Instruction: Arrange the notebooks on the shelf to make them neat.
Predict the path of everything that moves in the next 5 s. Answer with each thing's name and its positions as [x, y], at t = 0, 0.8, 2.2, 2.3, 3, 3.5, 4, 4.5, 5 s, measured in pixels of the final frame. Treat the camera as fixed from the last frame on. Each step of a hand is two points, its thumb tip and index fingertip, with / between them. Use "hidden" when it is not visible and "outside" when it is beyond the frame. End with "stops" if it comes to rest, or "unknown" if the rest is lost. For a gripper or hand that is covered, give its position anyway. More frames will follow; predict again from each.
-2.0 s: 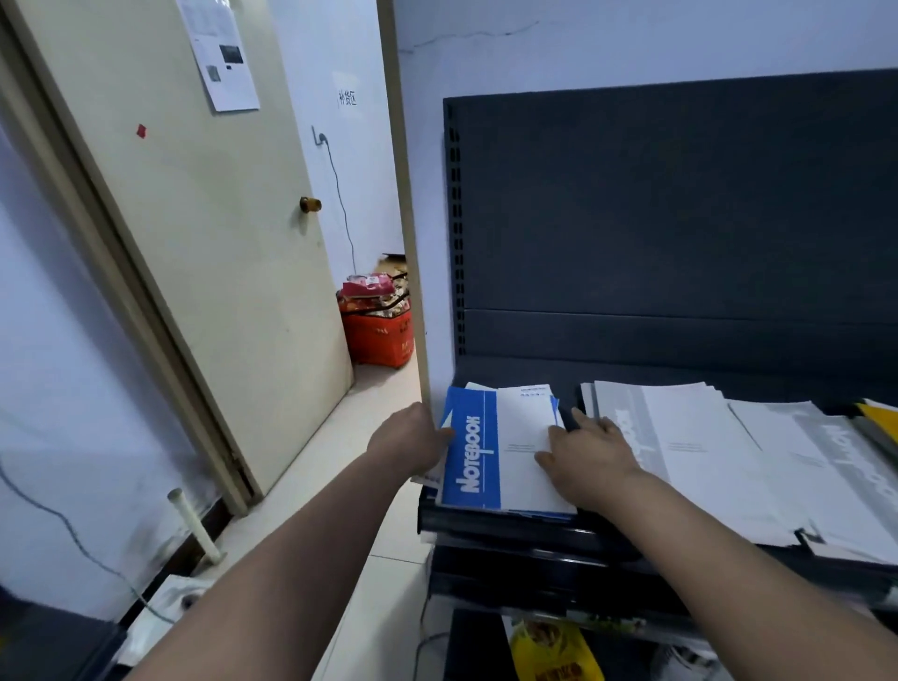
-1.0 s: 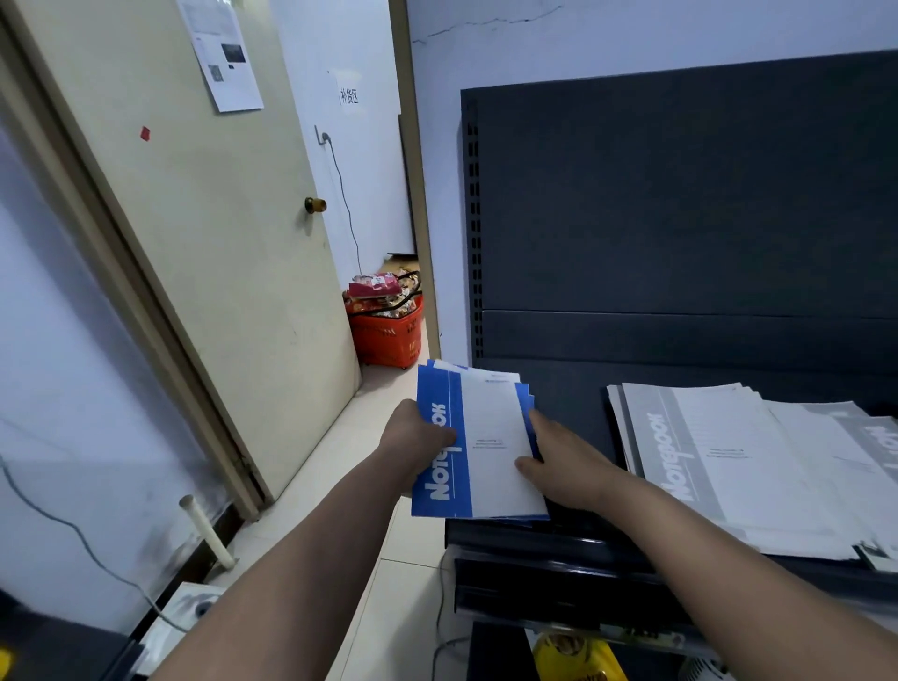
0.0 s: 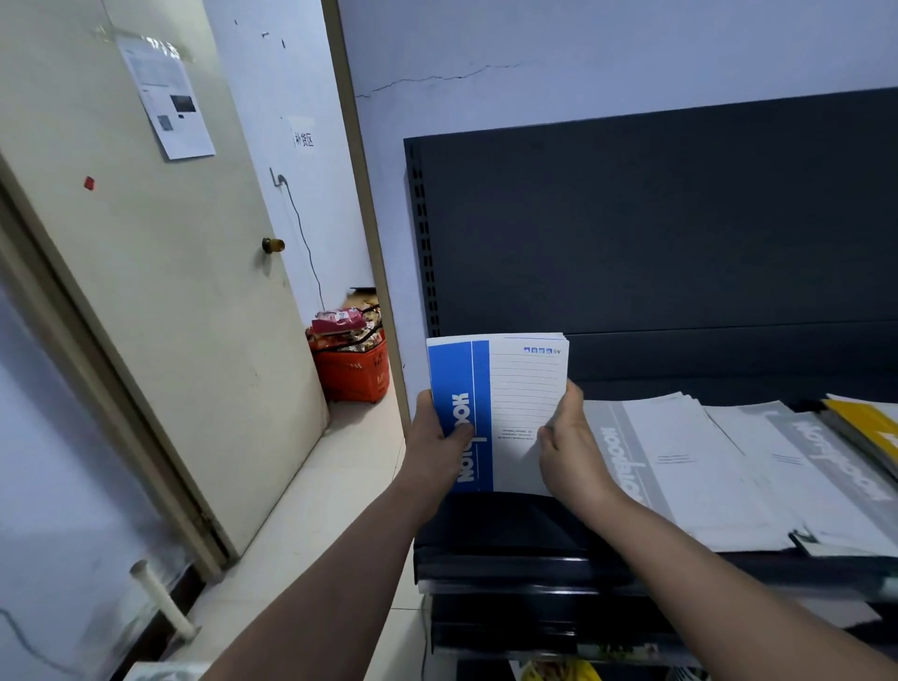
stack of blue notebooks: [497, 414] [492, 470] [477, 474] stops
thin stack of gray notebooks: [673, 463] [673, 463] [673, 463] [674, 461] [685, 462] [687, 432] [698, 391] [679, 386] [690, 393]
left hand: [465, 426]/[453, 395] [465, 464]/[453, 450] [589, 445]/[597, 453] [599, 445]/[601, 454] [644, 452]/[630, 443] [648, 426]/[623, 411] [667, 407]/[650, 389] [644, 408]/[629, 384] [654, 392]/[628, 366]
right hand: [548, 433]/[547, 371] [535, 457]/[547, 413] [722, 450]/[711, 424] [720, 454]/[723, 441] [727, 462]/[728, 458] [729, 439]/[743, 387] [739, 423]/[743, 373] [729, 426]/[729, 399] [738, 402]/[753, 343]

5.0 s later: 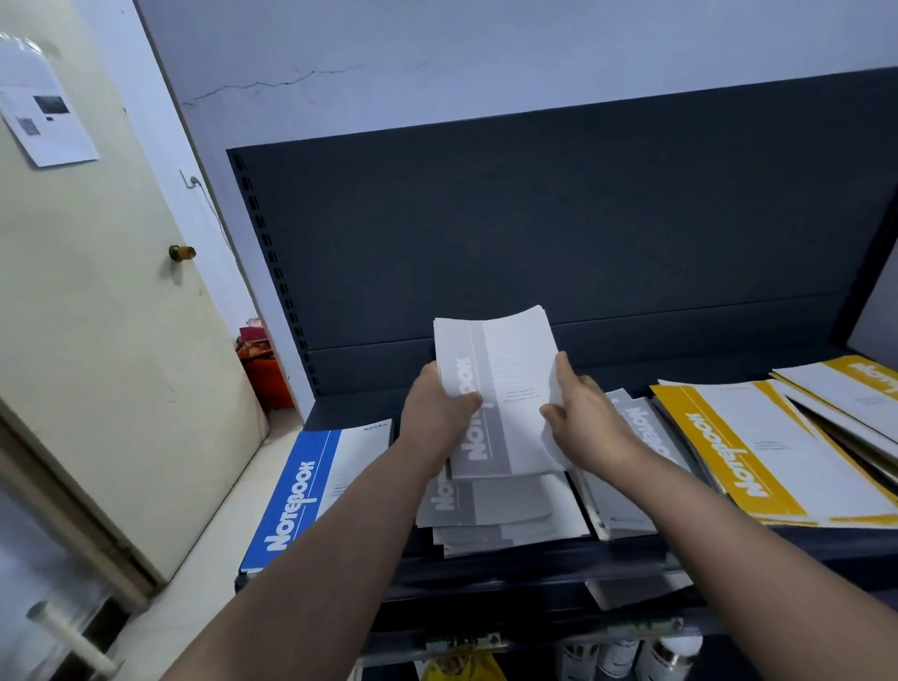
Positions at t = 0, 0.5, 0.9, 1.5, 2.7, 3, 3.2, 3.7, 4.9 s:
thin stack of gray notebooks: [502, 395] [610, 428] [623, 443] [614, 447] [629, 448] stops
thick stack of gray notebooks: [498, 506] [498, 506] [498, 506] [498, 506] [503, 458] [510, 452] [510, 454] [502, 459] [450, 430]
left hand: [475, 395]/[458, 370] [573, 429]/[571, 428] [593, 438]/[587, 433] [549, 408]/[514, 402] [468, 447]/[457, 445] [471, 439]/[463, 439] [472, 442]/[460, 438] [460, 450]/[457, 447] [452, 440]/[390, 364]
right hand: [546, 400]/[562, 342] [651, 434]/[658, 413] [648, 446]/[620, 408] [637, 459]/[602, 432] [533, 490]/[533, 465] [534, 485]/[534, 460] [532, 488]/[533, 463] [536, 488]/[533, 463] [507, 437]/[556, 365]

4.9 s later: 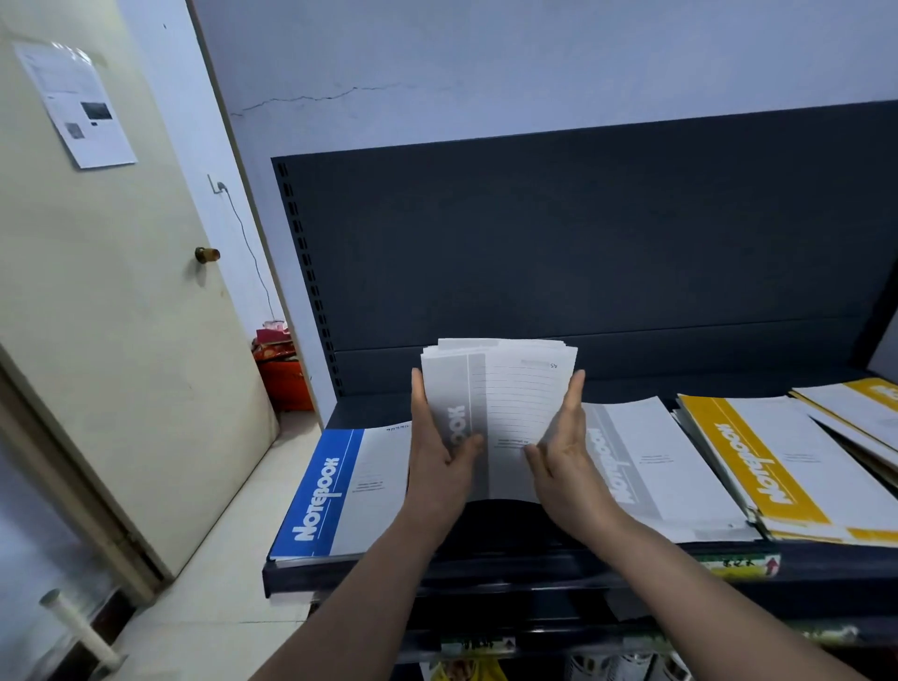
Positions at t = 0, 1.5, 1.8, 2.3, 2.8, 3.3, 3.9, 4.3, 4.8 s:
thick stack of gray notebooks: [498, 420] [498, 417] [497, 417] [504, 415] [496, 470] [499, 484] stops
left hand: [478, 440]/[422, 364] [467, 437]/[425, 359] [471, 435]/[422, 359] [457, 425]/[430, 349] [457, 463]/[449, 442] [453, 466]/[445, 441] [451, 452]/[470, 452] [553, 455]/[552, 459] [601, 457]/[592, 461]
right hand: [531, 441]/[584, 371] [536, 427]/[561, 352] [527, 429]/[573, 352] [563, 430]/[580, 366] [552, 443]/[549, 412] [556, 469]/[531, 450] [572, 468]/[545, 443] [705, 478]/[672, 456] [694, 481]/[681, 478]

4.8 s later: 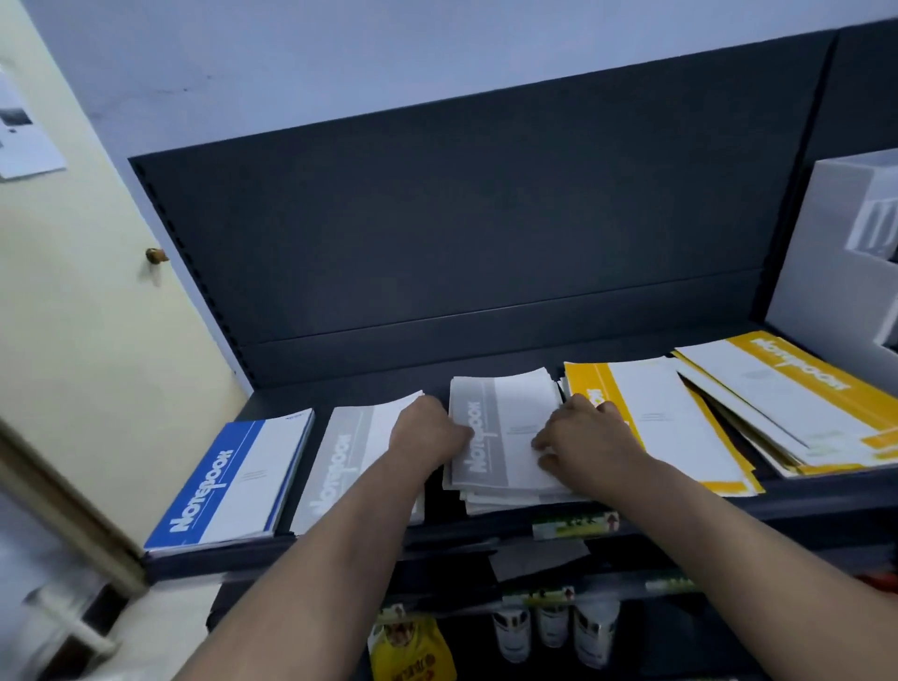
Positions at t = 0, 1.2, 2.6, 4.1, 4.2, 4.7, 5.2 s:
thin stack of gray notebooks: [505, 431] [515, 422] [378, 382] [350, 460] [351, 459] stops
stack of gray notebooks: hidden hidden [494, 451] [494, 451] [494, 451] [488, 446] [520, 440]
left hand: [464, 431]/[446, 436] [468, 416]/[463, 418] [343, 391]/[342, 346] [331, 456]/[321, 459] [330, 455]/[325, 453] [449, 418]/[441, 429] [482, 428]/[481, 430]
right hand: [543, 448]/[541, 445] [550, 448]/[542, 448] [441, 363]/[452, 306] [384, 469]/[398, 445] [385, 464]/[399, 446] [545, 429]/[528, 424] [564, 430]/[560, 442]

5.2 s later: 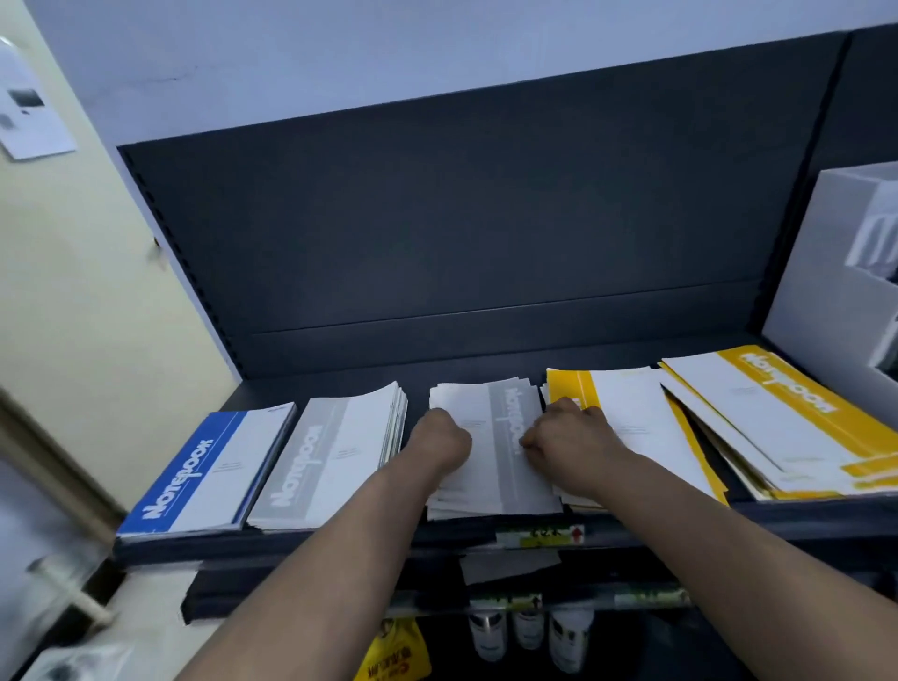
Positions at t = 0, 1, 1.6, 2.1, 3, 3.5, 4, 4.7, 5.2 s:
thin stack of gray notebooks: [334, 452] [334, 452] [334, 452] [334, 452] [334, 452] [334, 452] [325, 455] [320, 432] [456, 423]
stack of gray notebooks: [491, 447] [478, 356] [472, 378] [475, 428] [472, 453] [422, 482] stops
left hand: [455, 432]/[454, 434] [436, 374]/[432, 347] [439, 390]/[433, 358] [447, 420]/[436, 407] [437, 431]/[434, 432] [286, 452]/[274, 451] [303, 464]/[285, 454] [290, 441]/[278, 437] [421, 424]/[414, 401]
right hand: [536, 439]/[534, 450] [523, 361]/[550, 296] [525, 382]/[532, 315] [522, 411]/[531, 345] [523, 431]/[511, 418] [413, 444]/[403, 456] [370, 448]/[384, 461] [379, 425]/[387, 418] [515, 414]/[515, 410]

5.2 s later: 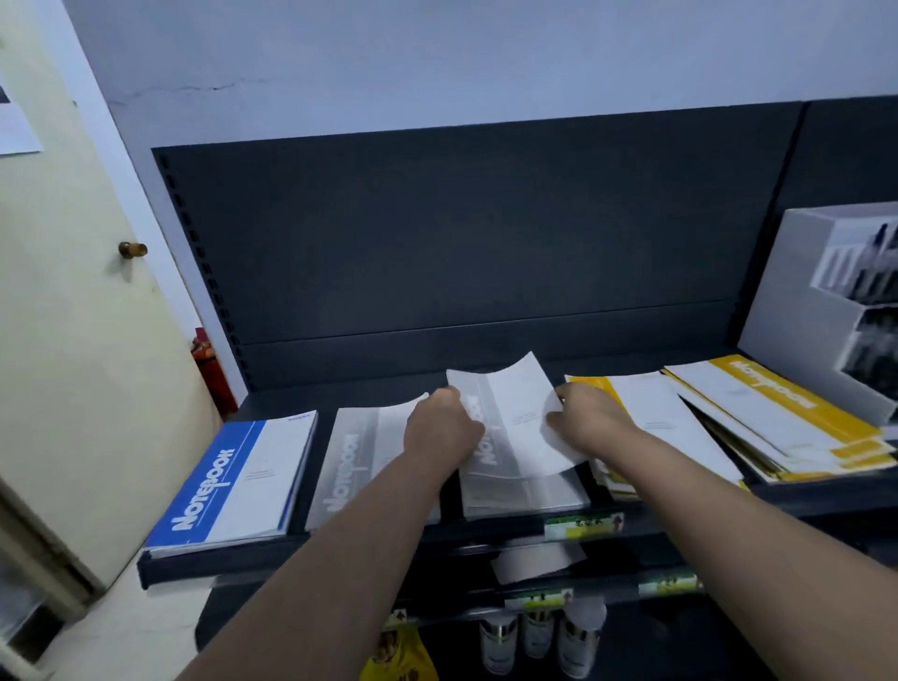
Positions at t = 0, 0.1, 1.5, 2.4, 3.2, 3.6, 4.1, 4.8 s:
thin stack of gray notebooks: [511, 420] [517, 429] [516, 441] stops
few gray notebooks: [368, 454] [368, 454] [387, 462] [379, 448] [378, 386] [378, 432] [380, 459] [378, 461]
left hand: [469, 423]/[456, 404] [475, 431]/[466, 422] [369, 468]/[347, 449] [362, 452]/[367, 385] [323, 387]/[322, 386] [324, 427]/[337, 427] [326, 449]/[334, 450] [327, 450]/[326, 454]
right hand: [557, 413]/[552, 411] [561, 423]/[558, 418] [451, 450]/[454, 463] [422, 455]/[420, 463] [423, 397]/[427, 371] [425, 433]/[432, 427] [421, 461]/[427, 455] [418, 449]/[430, 446]

